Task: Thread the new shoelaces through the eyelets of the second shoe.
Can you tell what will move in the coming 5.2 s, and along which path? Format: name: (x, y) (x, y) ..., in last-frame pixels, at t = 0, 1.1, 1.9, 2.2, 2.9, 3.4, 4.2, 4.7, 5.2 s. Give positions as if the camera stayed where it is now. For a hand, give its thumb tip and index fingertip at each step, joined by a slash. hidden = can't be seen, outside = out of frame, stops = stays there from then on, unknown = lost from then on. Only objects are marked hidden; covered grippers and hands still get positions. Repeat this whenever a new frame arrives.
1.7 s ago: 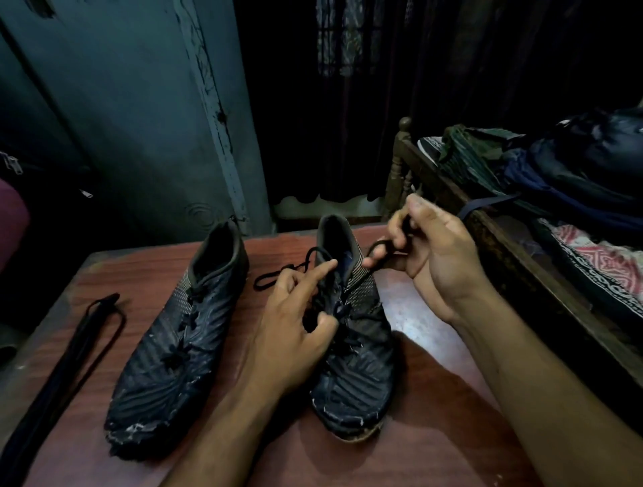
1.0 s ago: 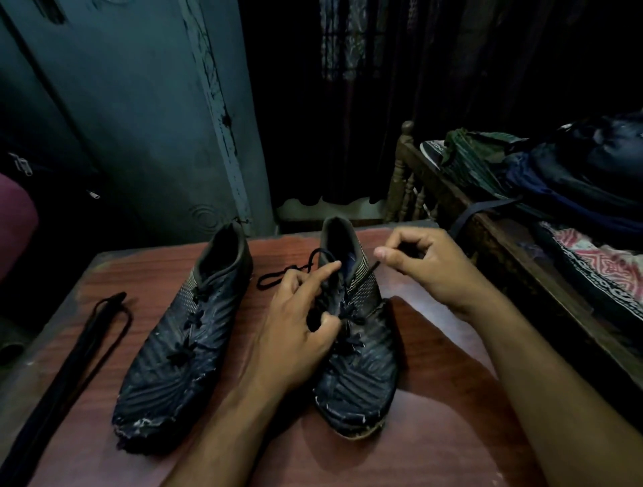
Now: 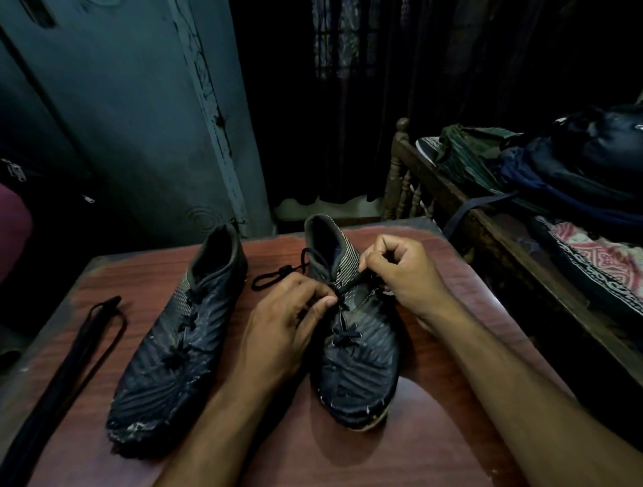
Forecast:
worn black shoe: (351, 329) (351, 336) (349, 336) (345, 338) (335, 337) (337, 337) (336, 346) (333, 347) (334, 340)
black shoelace: (364, 278) (351, 295) (345, 300) (337, 301) (329, 298) (328, 304) (325, 326) (327, 317) (358, 294)
left hand: (331, 297)/(333, 300) (334, 299)/(340, 282) (332, 310)/(347, 292) (331, 308)/(339, 287) (321, 308)/(329, 294) (324, 312)/(329, 303) (324, 317)/(328, 308) (327, 314)/(331, 306) (304, 309)/(329, 269)
right hand: (362, 255)/(380, 267) (338, 288)/(338, 285) (343, 307)/(344, 307) (337, 306)/(328, 308) (329, 301)/(331, 301) (330, 290)/(341, 317) (334, 317)/(346, 318) (336, 320)/(343, 317) (354, 301)/(347, 303)

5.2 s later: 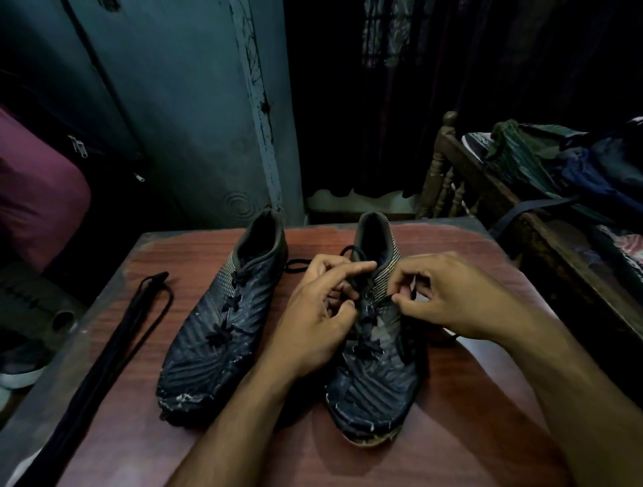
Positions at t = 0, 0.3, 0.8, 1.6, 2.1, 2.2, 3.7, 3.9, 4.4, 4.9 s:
worn black shoe: (375, 336) (371, 337) (370, 334) (369, 331) (367, 330) (365, 329) (401, 336) (401, 336) (397, 348) (383, 340)
black shoelace: (412, 293) (388, 306) (422, 302) (422, 302) (422, 302) (423, 286) (530, 239) (481, 272) (463, 290) (426, 287)
left hand: (346, 302)/(375, 263) (345, 300)/(372, 264) (339, 303)/(369, 263) (339, 296)/(355, 259) (340, 297)/(353, 260) (339, 298)/(351, 261) (410, 255)/(404, 261) (337, 310)/(326, 314) (399, 309)/(395, 275) (346, 295)/(355, 286)
right hand: (398, 299)/(392, 301) (385, 305)/(372, 307) (375, 284)/(377, 272) (388, 286)/(379, 262) (392, 290)/(396, 274) (388, 289)/(394, 282) (471, 202)/(463, 242) (464, 215)/(456, 252) (388, 250)/(411, 274) (380, 273)/(382, 263)

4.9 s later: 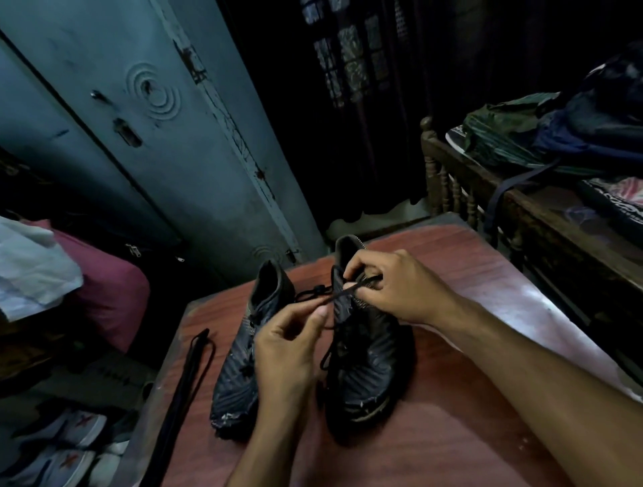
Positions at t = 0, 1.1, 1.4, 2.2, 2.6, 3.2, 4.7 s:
worn black shoe: (363, 339) (365, 334) (365, 332) (359, 332) (359, 329) (355, 327) (381, 312)
black shoelace: (347, 291) (339, 292) (339, 292) (332, 296) (333, 292) (339, 290) (364, 255)
left hand: (325, 311)/(328, 302) (346, 292)/(348, 287) (351, 296)/(354, 293) (350, 298)/(353, 294) (351, 299)/(352, 294) (315, 281)/(325, 262) (365, 306)/(357, 289)
right hand: (350, 287)/(348, 279) (365, 296)/(357, 283) (362, 294)/(357, 282) (354, 303)/(362, 297) (372, 279)/(382, 279) (367, 299)/(374, 294) (399, 230)/(401, 249)

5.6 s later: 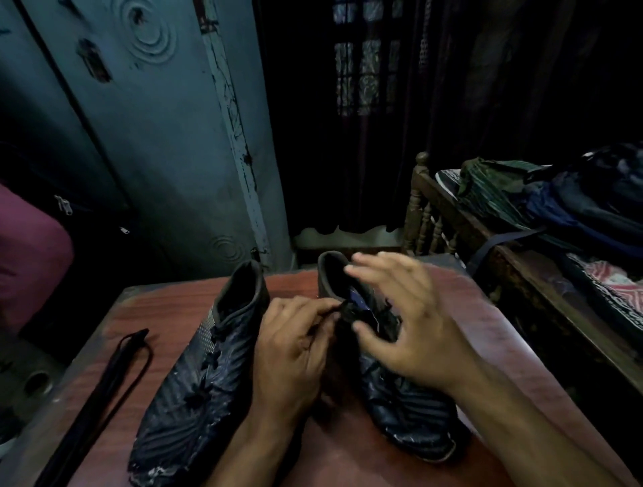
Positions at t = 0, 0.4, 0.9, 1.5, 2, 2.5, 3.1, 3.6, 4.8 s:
black shoelace: (348, 309) (373, 286) (350, 312) (350, 310) (368, 326) (366, 328) (357, 325) (358, 324) (333, 309)
left hand: (330, 311)/(332, 300) (327, 312)/(335, 305) (337, 314)/(341, 309) (343, 320)/(342, 294) (359, 331)/(357, 324) (367, 336)/(353, 327) (348, 330)/(345, 314) (349, 329)/(346, 316) (310, 308)/(307, 318)
right hand: (355, 322)/(349, 274) (411, 267)/(415, 275) (363, 299)/(360, 303) (360, 330)/(355, 299) (377, 319)/(367, 319) (378, 317)/(361, 322) (366, 324)/(366, 323) (365, 324)/(365, 325) (388, 289)/(382, 300)

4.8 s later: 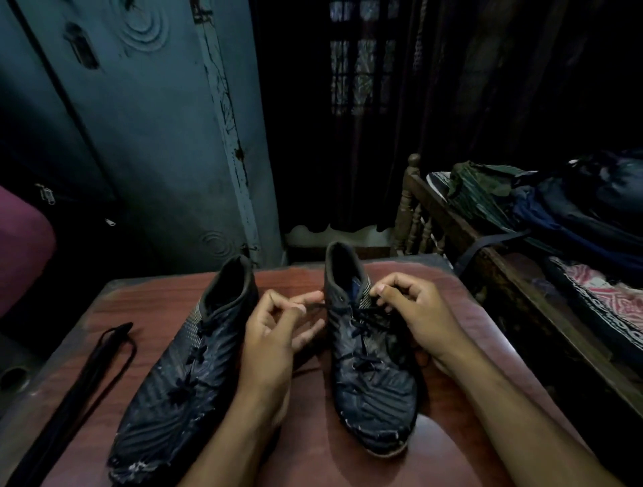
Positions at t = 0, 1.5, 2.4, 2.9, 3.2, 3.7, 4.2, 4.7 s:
worn black shoe: (366, 353) (362, 351) (364, 352) (362, 352) (353, 394) outside outside outside
black shoelace: (321, 305) (307, 302) (319, 307) (328, 380) outside outside outside outside
left hand: (299, 304)/(295, 313) (287, 303)/(285, 308) (307, 301)/(318, 319) (330, 397)/(313, 429) (359, 437)/(364, 474) outside outside outside
right hand: (377, 286)/(371, 297) (373, 295)/(373, 301) (369, 291)/(374, 300) (368, 303)/(373, 298) (361, 382)/(365, 350) outside outside/(453, 442) (499, 433)/(459, 405)

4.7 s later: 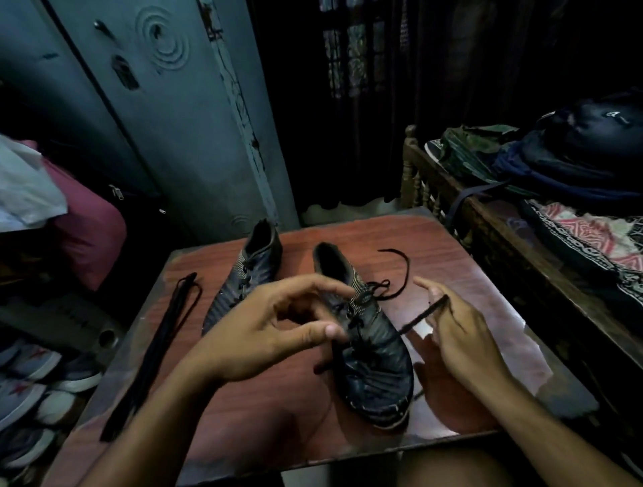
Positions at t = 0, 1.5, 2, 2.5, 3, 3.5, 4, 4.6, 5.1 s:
worn black shoe: (368, 341) (356, 340) (356, 339) (355, 337) (349, 337) (349, 338) (350, 342) (349, 333) (351, 338)
black shoelace: (407, 327) (374, 319) (366, 317) (366, 318) (322, 318) (321, 301) (305, 293) (343, 242) (342, 271)
left hand: (337, 324)/(349, 295) (338, 297)/(340, 289) (341, 297)/(343, 287) (340, 296)/(341, 294) (265, 274)/(267, 276) (309, 301)/(302, 297) (288, 234)/(298, 239) (338, 222)/(348, 220) (329, 286)/(337, 277)
right hand: (435, 290)/(411, 278) (363, 295)/(352, 280) (350, 299)/(356, 291) (347, 304)/(352, 294) (346, 313)/(353, 298) (347, 313)/(344, 279) (348, 310)/(347, 281) (347, 308)/(356, 276) (368, 320)/(383, 327)

